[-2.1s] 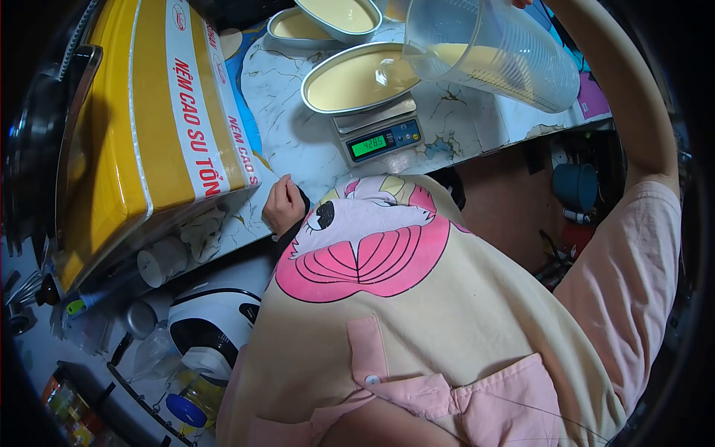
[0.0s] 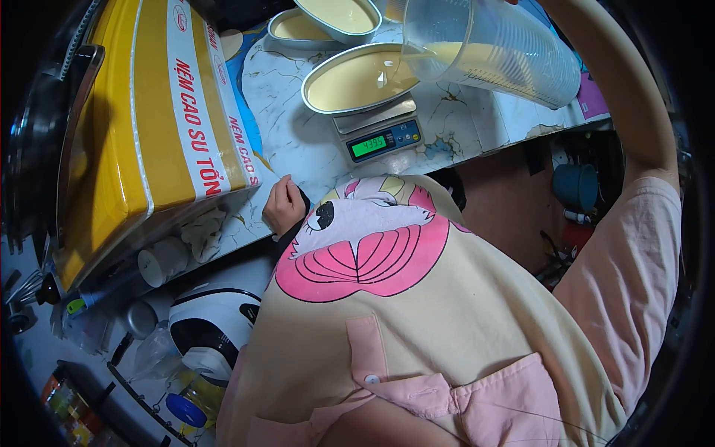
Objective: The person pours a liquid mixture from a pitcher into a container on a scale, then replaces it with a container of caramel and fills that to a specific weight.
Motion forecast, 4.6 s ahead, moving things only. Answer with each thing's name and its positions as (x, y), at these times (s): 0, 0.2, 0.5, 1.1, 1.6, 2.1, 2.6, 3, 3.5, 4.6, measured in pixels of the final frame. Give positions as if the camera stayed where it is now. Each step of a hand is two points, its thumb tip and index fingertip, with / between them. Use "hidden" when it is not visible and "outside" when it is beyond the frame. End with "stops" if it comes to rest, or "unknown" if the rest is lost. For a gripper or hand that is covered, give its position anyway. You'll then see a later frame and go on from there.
clear plastic pitcher with purple spatula: hidden hidden hidden (476, 49) (497, 61) (501, 68) (491, 63) (491, 69) (481, 66) (478, 48)

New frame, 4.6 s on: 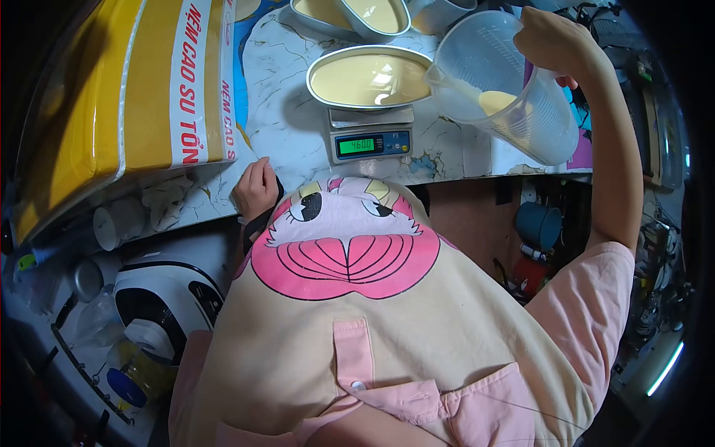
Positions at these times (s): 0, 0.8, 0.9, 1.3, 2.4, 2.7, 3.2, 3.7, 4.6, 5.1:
clear plastic pitcher with purple spatula: (503, 87) (503, 84) (503, 84) (506, 84) (505, 81) (496, 77) (509, 97) (504, 102) (508, 89) (509, 87)
right hand: (536, 46)/(548, 61) (535, 41)/(548, 61) (532, 39)/(545, 59) (529, 35)/(539, 55) (529, 32)/(542, 49) (541, 43)/(554, 62) (558, 77)/(560, 64) (543, 65)/(546, 61) (528, 41)/(538, 58) (528, 38)/(538, 54)

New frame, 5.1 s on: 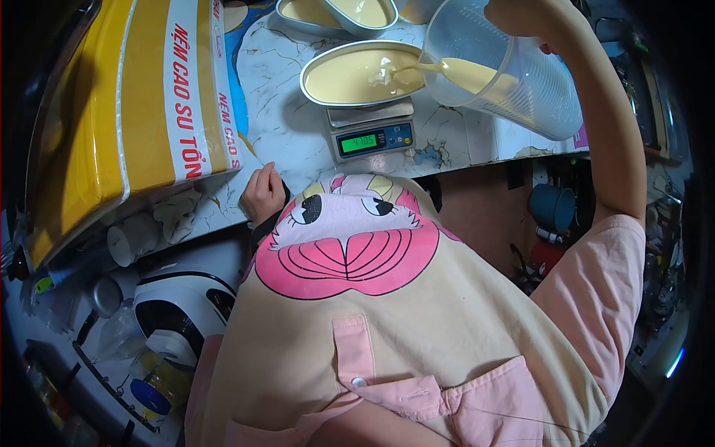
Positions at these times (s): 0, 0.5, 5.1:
right hand: (513, 16)/(527, 31) (542, 39)/(540, 31) (516, 17)/(529, 32)

